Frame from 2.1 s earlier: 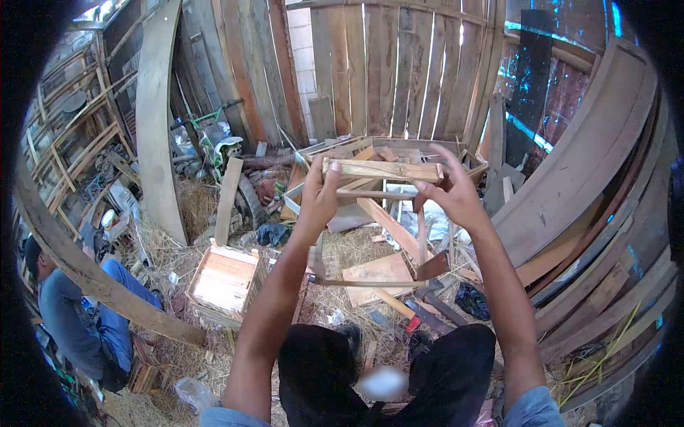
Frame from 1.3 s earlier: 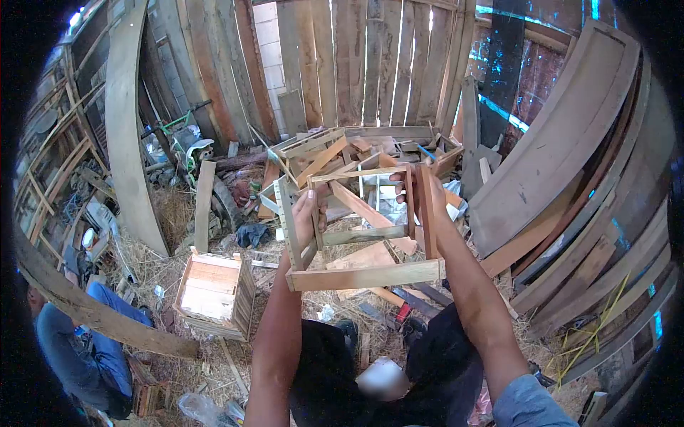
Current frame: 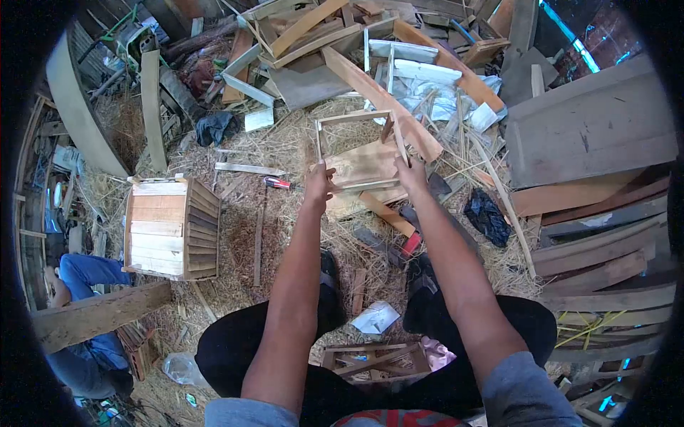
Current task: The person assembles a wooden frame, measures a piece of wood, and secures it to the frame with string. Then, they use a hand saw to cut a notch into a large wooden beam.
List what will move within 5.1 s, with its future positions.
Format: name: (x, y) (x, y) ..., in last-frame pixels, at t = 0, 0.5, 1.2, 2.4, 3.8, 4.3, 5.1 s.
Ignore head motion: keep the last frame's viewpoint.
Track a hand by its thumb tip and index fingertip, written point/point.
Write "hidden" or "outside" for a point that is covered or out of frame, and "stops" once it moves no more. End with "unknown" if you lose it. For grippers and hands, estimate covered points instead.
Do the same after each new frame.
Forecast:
open wooden frame: (360, 152) (361, 153) (361, 152) (368, 66) (361, 152) (365, 159) (365, 159)
hand saw: (437, 239) (437, 239) (437, 239) (437, 239) (437, 239) (437, 239) (468, 210)
left hand: (324, 159)/(326, 164) (317, 150)/(324, 156) (319, 150)/(326, 157) (213, 51)/(284, 69) (330, 185)/(325, 169) (339, 209)/(325, 200) (415, 228)/(420, 216)
right hand: (395, 155)/(395, 163) (399, 148)/(398, 153) (396, 142)/(396, 146) (474, 151)/(480, 118) (404, 166)/(404, 150) (424, 231)/(428, 216) (454, 210)/(458, 206)

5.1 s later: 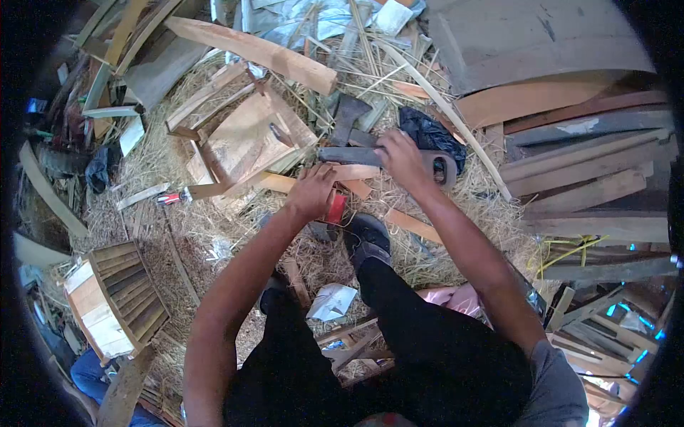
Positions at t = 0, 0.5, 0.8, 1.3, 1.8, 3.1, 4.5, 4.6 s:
open wooden frame: (230, 133) (230, 133) (230, 133) (230, 133) (230, 133) (233, 125) (200, 154) (210, 155)
thin light wooden slat: (413, 225) (400, 217) (404, 190) (304, 197) (319, 184) (320, 185) (351, 138) (352, 130)
thin yellowish wooden slat: (283, 185) (283, 185) (283, 185) (283, 185) (283, 185) (290, 182) (337, 148) (335, 143)
short pinkish wood offcut: (353, 172) (338, 173) stops
left hand: (331, 190)/(334, 172) (383, 205)/(388, 194) (394, 157)/(389, 137) (265, 207)/(268, 204) (254, 195)/(254, 190) (233, 175)/(228, 167) (165, 202)/(181, 203) (170, 211)/(189, 212)
right hand: (377, 152)/(381, 144) (406, 229)/(405, 208) (404, 172)/(394, 165) (355, 190)/(359, 162) (341, 198)/(335, 173) (326, 194)/(321, 167) (323, 140)/(328, 123) (325, 135)/(328, 118)

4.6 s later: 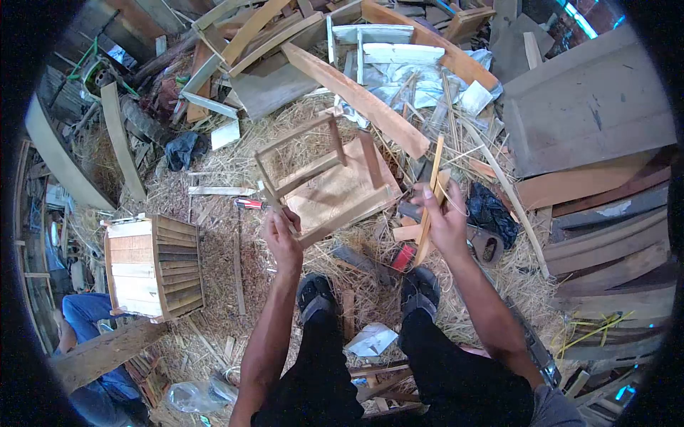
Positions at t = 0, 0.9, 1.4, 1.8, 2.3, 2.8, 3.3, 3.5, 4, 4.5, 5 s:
open wooden frame: (321, 179) (326, 188) (330, 224) (327, 220) (336, 215) (332, 223) (312, 205) (314, 203) (318, 205) (297, 165) (313, 171)
thin light wooden slat: (441, 192) (373, 220) (395, 226) (375, 187) (359, 170) (381, 194) (371, 220) (365, 221) (358, 222) (390, 183) (410, 230)
thin yellowish wooden slat: (430, 200) (347, 201) (365, 236) (285, 186) (295, 185) (311, 199) (312, 227) (306, 229) (305, 231) (359, 169) (370, 221)
left hand: (276, 211)/(290, 219) (277, 201)/(282, 185) (285, 200)/(293, 193) (273, 199)/(275, 183) (267, 188)/(281, 184) (303, 224)/(299, 199) (295, 245)/(286, 213) (300, 244)/(290, 213) (306, 248)/(294, 218) (295, 191)/(289, 204) (324, 224)/(305, 214)
right hand: (427, 191)/(429, 179) (364, 235)/(369, 202) (363, 252)/(358, 218) (346, 191)/(332, 182) (346, 181)/(327, 171) (352, 206)/(348, 199) (344, 234)/(343, 227) (337, 238)/(337, 230) (334, 234)/(332, 228) (378, 190)/(386, 176) (384, 232)/(388, 209)

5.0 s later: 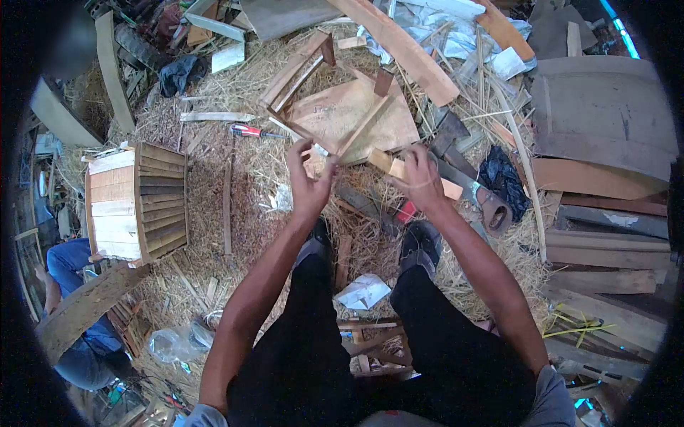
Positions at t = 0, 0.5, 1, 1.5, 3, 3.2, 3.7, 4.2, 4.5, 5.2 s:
thin light wooden slat: (425, 179) (412, 186) (421, 184) (426, 182) (416, 133) (398, 126) (397, 154) (392, 148) (389, 144) (408, 155)
thin yellowish wooden slat: (385, 162) (391, 162) (391, 162) (390, 159) (439, 131) (427, 141) (432, 145) (424, 137) (421, 131) (440, 127)
short pinkish wood offcut: hidden hidden hidden hidden (426, 177) (426, 178) (440, 173) stops
left hand: (334, 158)/(313, 144) (344, 212)/(349, 197) (397, 195)/(406, 167) (419, 192)/(417, 167) (422, 145)/(414, 138) (414, 135)/(412, 140) (398, 125)/(418, 136) (384, 129)/(406, 131) (388, 127)/(407, 129) (421, 154)/(415, 144)
right hand: (396, 177)/(405, 152) (367, 222)/(356, 200) (453, 188)/(477, 161) (461, 195)/(477, 171) (444, 196)/(447, 187) (446, 187)/(447, 166) (415, 173)/(408, 174) (422, 163)/(411, 163) (418, 163)/(409, 159) (412, 184)/(406, 163)

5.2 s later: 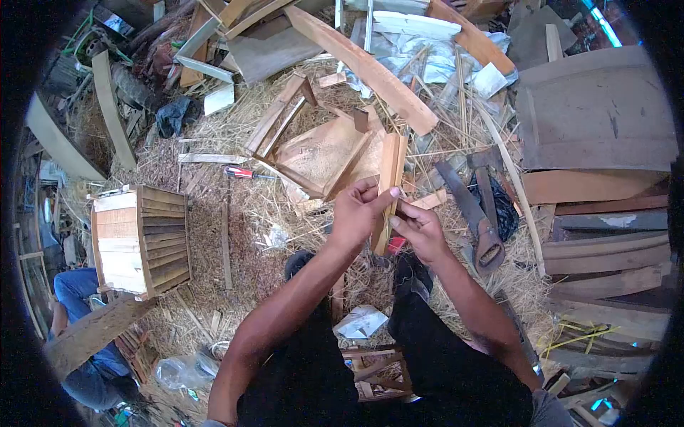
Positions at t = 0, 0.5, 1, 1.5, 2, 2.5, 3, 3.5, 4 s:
thin light wooden slat: (386, 192) (360, 204) (354, 200) (360, 186) (336, 164) (338, 162) (349, 166) stops
thin yellowish wooden slat: (400, 171) (381, 201) (380, 171) stops
left hand: (395, 192)/(391, 181) (371, 208)/(365, 198) (366, 205)/(351, 198) (269, 205)/(275, 196) (322, 224)/(297, 187) (320, 216)/(300, 185) (312, 200)/(311, 186) (320, 127)/(326, 114) (305, 208)/(306, 180)
right hand: (390, 220)/(385, 199) (378, 224)/(376, 206) (368, 224)/(366, 215) (358, 202)/(358, 205) (331, 181)/(330, 181) (333, 179)/(333, 180) (342, 185)/(341, 180) stops

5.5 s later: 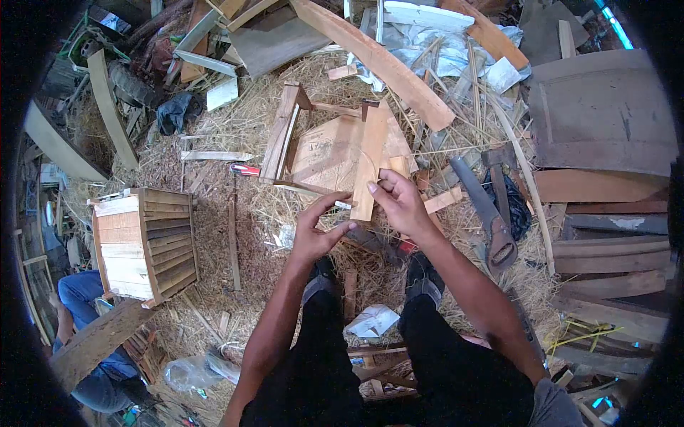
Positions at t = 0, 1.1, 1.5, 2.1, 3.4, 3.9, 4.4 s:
open wooden frame: (318, 147) (318, 148) (318, 147) (316, 144) (341, 163) stops
thin light wooden slat: (370, 163) (371, 161) (370, 161) (376, 164) (306, 166) stops
left hand: (355, 227)/(346, 195) (353, 218)/(345, 197) (353, 217)/(346, 196) (264, 167)/(256, 149) (304, 161)/(315, 159) (306, 159)/(318, 165) (307, 159)/(318, 169)
right hand: (370, 184)/(365, 181) (370, 180)/(367, 176) (371, 181)/(368, 177) (377, 187)/(377, 178) (318, 186)/(324, 180) stops

